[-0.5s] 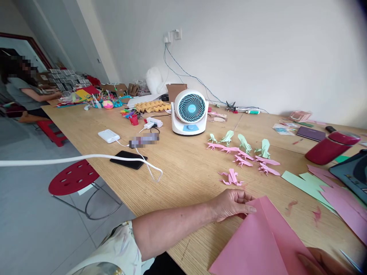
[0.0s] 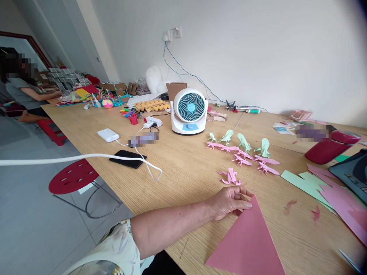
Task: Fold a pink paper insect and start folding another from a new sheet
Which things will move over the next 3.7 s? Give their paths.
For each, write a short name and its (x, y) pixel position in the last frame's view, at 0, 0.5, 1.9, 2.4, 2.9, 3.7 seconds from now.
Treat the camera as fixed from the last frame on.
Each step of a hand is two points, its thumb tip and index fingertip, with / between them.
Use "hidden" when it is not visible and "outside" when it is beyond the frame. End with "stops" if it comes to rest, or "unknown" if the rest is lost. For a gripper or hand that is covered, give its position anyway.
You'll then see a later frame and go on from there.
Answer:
pink triangular paper sheet: (249, 244) (252, 237) (282, 237) (294, 241) (278, 215) (273, 199)
left hand: (257, 208)/(253, 198) (252, 199)/(248, 187) (259, 204)/(246, 208) (262, 219)/(254, 220) (254, 201)/(246, 205) (260, 210)/(250, 207)

